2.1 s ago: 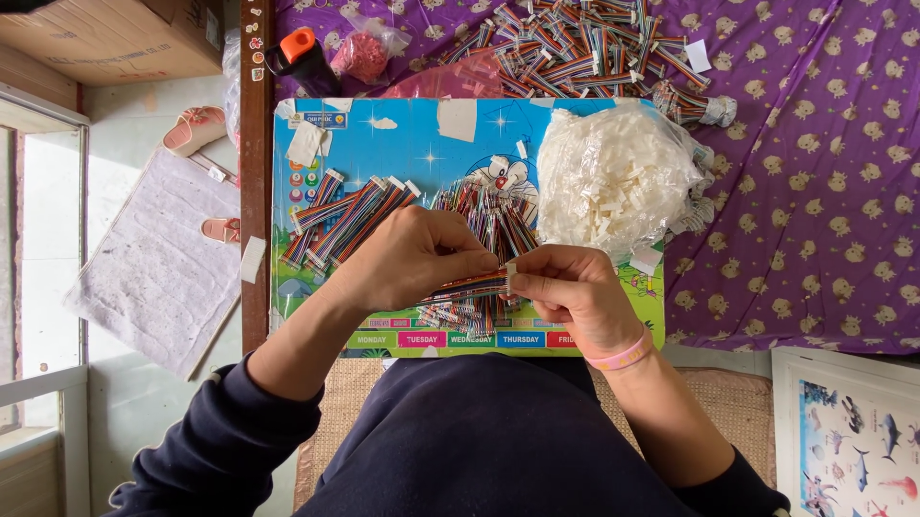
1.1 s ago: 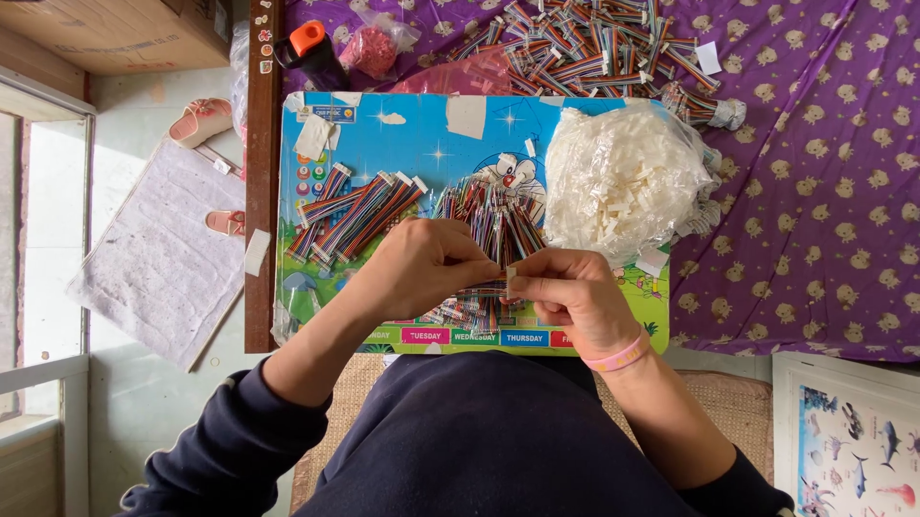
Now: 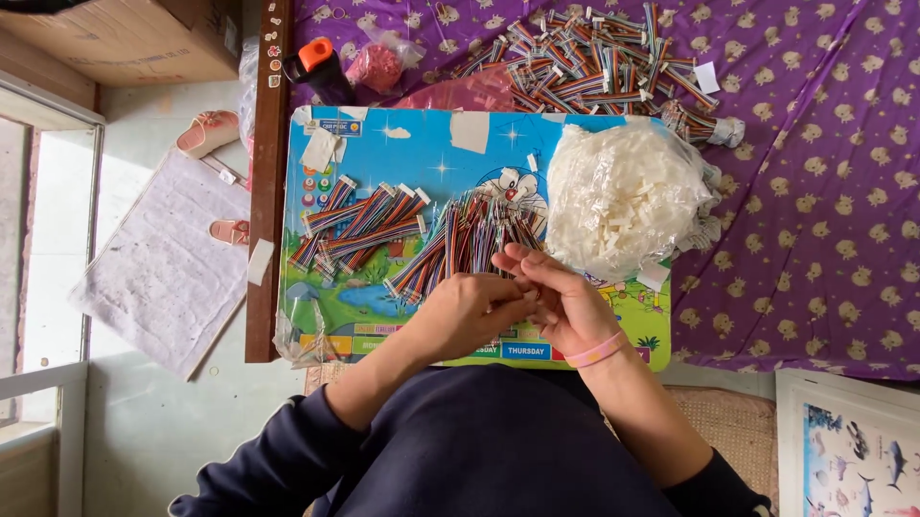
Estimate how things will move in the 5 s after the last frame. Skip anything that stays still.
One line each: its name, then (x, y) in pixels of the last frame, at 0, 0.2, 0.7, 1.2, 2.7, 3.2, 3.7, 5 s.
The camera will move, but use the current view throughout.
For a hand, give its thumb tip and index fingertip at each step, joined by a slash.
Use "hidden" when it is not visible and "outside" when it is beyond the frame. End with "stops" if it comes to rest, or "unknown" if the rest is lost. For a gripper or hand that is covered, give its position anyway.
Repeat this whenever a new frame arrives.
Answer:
multicolored ribbon cable: hidden hidden (478, 255) (473, 220) (477, 322) (472, 323) (465, 312) (428, 322)
left hand: (531, 298)/(521, 311) (475, 279)/(467, 288) (477, 287)/(464, 265) (500, 287)/(504, 303) (534, 282)/(530, 300) (525, 283)/(521, 298) (516, 269)/(518, 282) (496, 318)/(496, 327)
right hand: (522, 265)/(508, 248) (528, 273)/(512, 267) (474, 290)/(465, 300) (493, 300)/(489, 304) (521, 237)/(513, 266) (524, 239)/(511, 263) (524, 240)/(509, 259) (527, 305)/(514, 293)

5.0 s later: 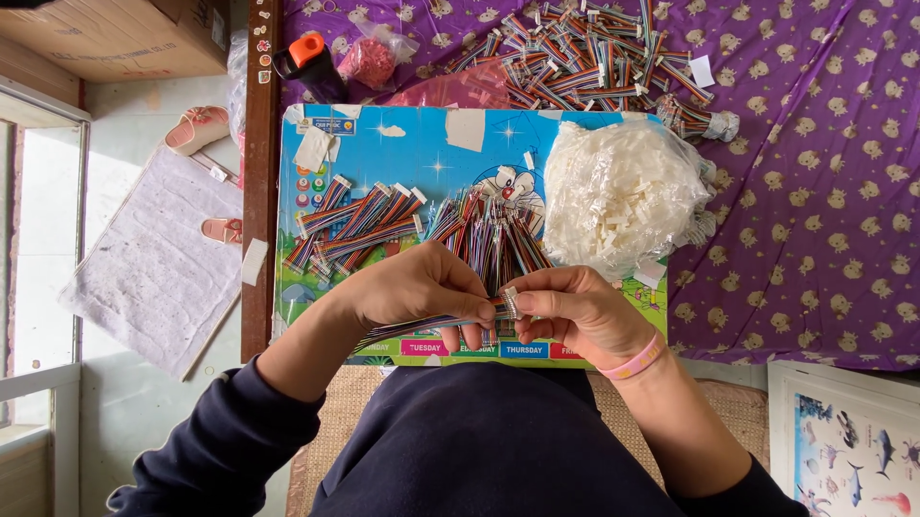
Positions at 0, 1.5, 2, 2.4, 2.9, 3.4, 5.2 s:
multicolored ribbon cable: (424, 322) (420, 323) (471, 310) (489, 303) (488, 297) (488, 297) hidden
right hand: (523, 303)/(510, 291) (519, 302)/(507, 292) (512, 300)/(505, 293) (510, 295)/(509, 293) (501, 296)/(498, 296) (500, 296)/(497, 298) (565, 242)/(582, 226)

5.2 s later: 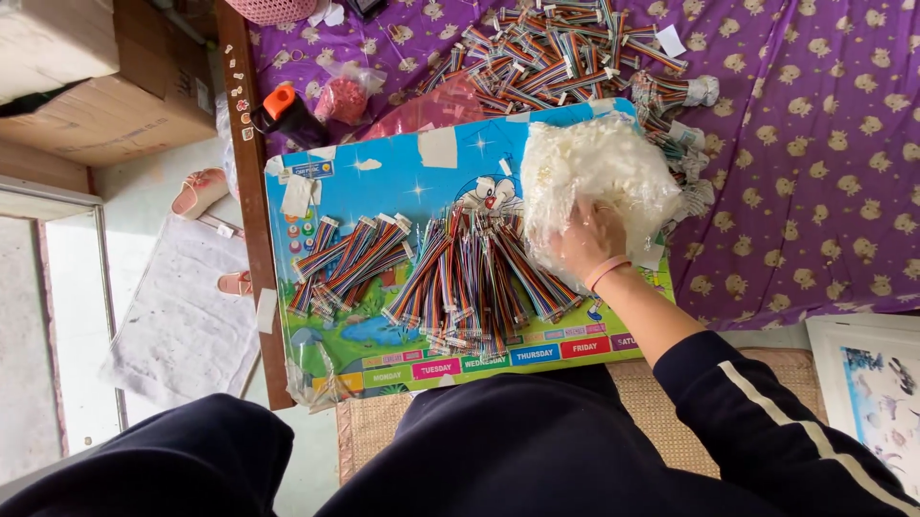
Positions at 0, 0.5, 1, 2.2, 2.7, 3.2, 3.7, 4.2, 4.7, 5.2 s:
multicolored ribbon cable: hidden hidden hidden hidden (508, 265) (508, 216) (458, 262) (462, 345) stops
handful of white plastic connectors: hidden (606, 212) (620, 224) hidden (570, 347) (566, 336) (536, 331) (560, 302) (547, 304) (553, 315)
right hand: (561, 233)/(576, 215) (614, 177)/(594, 193) (622, 179)/(605, 191) (540, 305)/(545, 313) (538, 305)/(543, 337) (530, 299)/(535, 318) (496, 331)/(496, 345) (505, 250)/(499, 267) (496, 260)/(490, 278) (496, 259)/(481, 278)

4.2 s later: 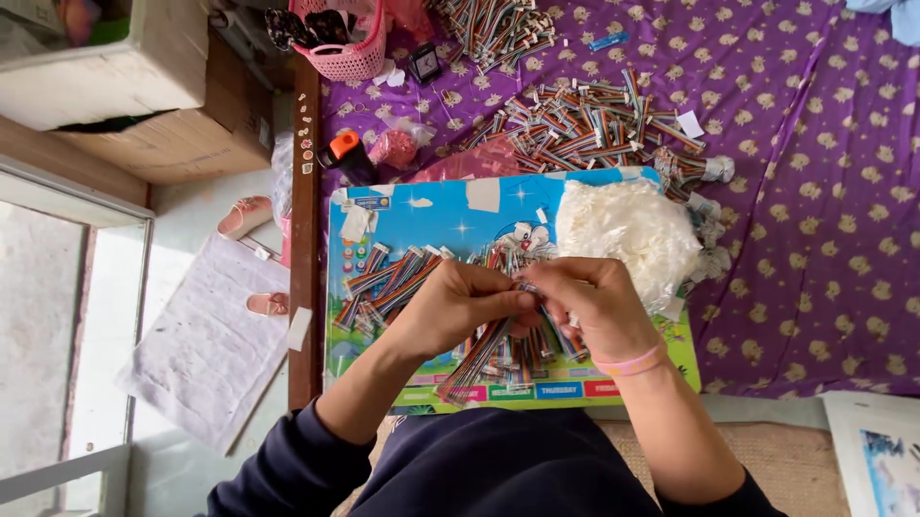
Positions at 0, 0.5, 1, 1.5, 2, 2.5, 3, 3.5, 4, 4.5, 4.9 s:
multicolored ribbon cable: (486, 342) (478, 345) (479, 344) (470, 354) (477, 329) (464, 345) (457, 343) (460, 345) (469, 333) (438, 330) (443, 329)
handful of white plastic connectors: (572, 317) (559, 322) (564, 329) (553, 337) (542, 322) (532, 309) (543, 328) (553, 327) (551, 333) (563, 322) (567, 324)
left hand: (540, 300)/(538, 319) (526, 311)/(518, 331) (525, 311)/(520, 329) (520, 317)/(516, 331) (504, 298)/(508, 304) (504, 324)/(507, 332) (509, 320)/(509, 331) (510, 322)/(510, 332) stops
right hand: (532, 267)/(523, 283) (520, 277)/(511, 293) (522, 275)/(505, 291) (519, 289)/(507, 298) (526, 267)/(502, 273) (530, 291)/(508, 277) (518, 311)/(504, 302) (528, 309)/(502, 286) (519, 318)/(504, 309) (528, 314)/(511, 301) (530, 315)/(513, 300)

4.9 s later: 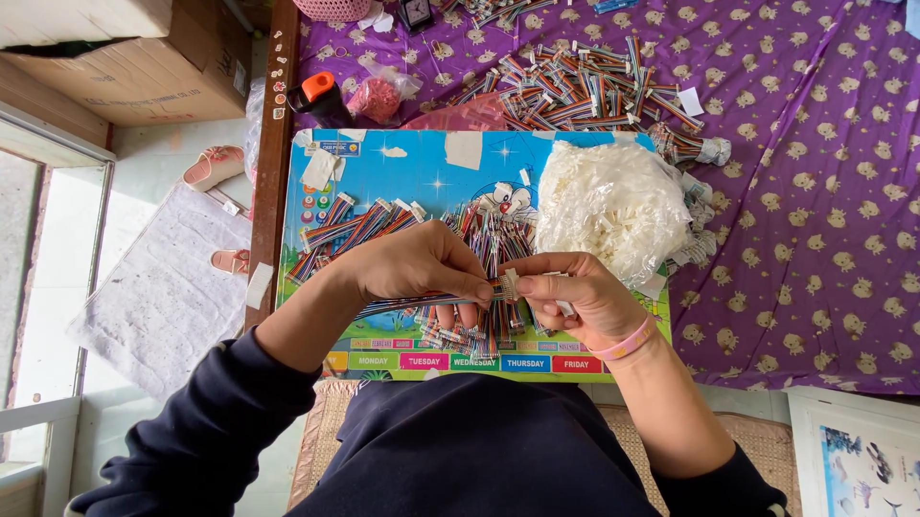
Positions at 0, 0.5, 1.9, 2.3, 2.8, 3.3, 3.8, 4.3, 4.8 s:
handful of white plastic connectors: (562, 299) (561, 301) (552, 282) (552, 282) (553, 282) (553, 282) (552, 290) stops
small white plastic connector: (510, 284) (510, 288) (508, 292) (506, 290) (508, 285) (507, 292) (506, 303) stops
right hand: (521, 288)/(504, 271) (522, 291)/(503, 275) (517, 298)/(506, 284) (517, 295)/(505, 280) (516, 286)/(504, 273) (512, 296)/(503, 283) (515, 306)/(504, 291) (516, 302)/(505, 290) (510, 300)/(504, 291)

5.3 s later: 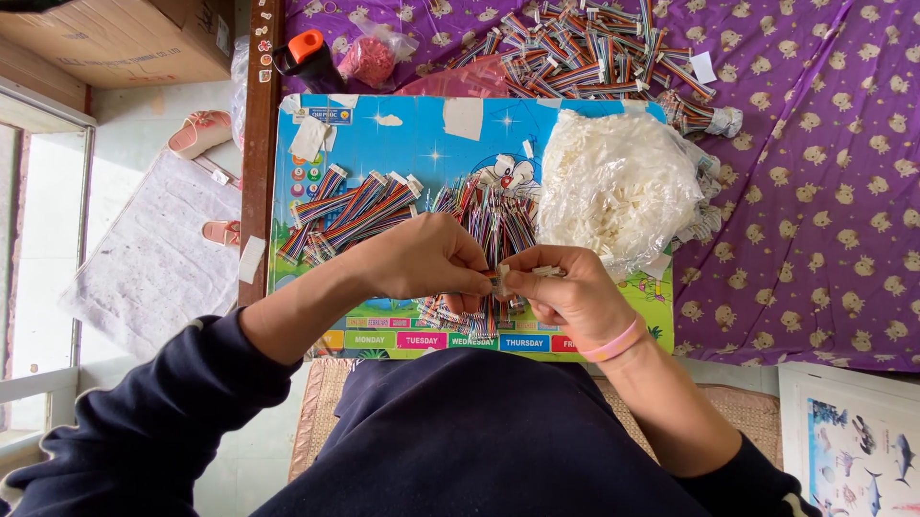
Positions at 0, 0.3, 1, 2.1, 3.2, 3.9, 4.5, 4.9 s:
multicolored ribbon cable: (484, 277) (483, 281) (482, 282) (478, 281) (384, 246) (376, 239) stops
multicolored ribbon cable: hidden hidden hidden hidden (451, 237) (461, 195) (460, 309) (460, 306)
handful of white plastic connectors: (546, 273) (540, 276) (538, 280) (538, 271) (503, 305) (515, 279) hidden hidden
small white plastic connector: (502, 279) (497, 281) (495, 280) (497, 274) hidden (416, 208) stops
left hand: (492, 287)/(494, 299) (491, 292)/(491, 310) (485, 285)/(478, 309) (476, 266)/(472, 282) (424, 239)/(424, 250) (479, 241)/(474, 260) (514, 262)/(511, 275) (505, 266)/(504, 277)
right hand: (510, 280)/(503, 274) (503, 282)/(500, 278) (499, 280)/(496, 277) (499, 274)/(498, 268) (472, 274)/(463, 284) (473, 282)/(474, 283) (506, 225)/(499, 241) (513, 234)/(502, 245)

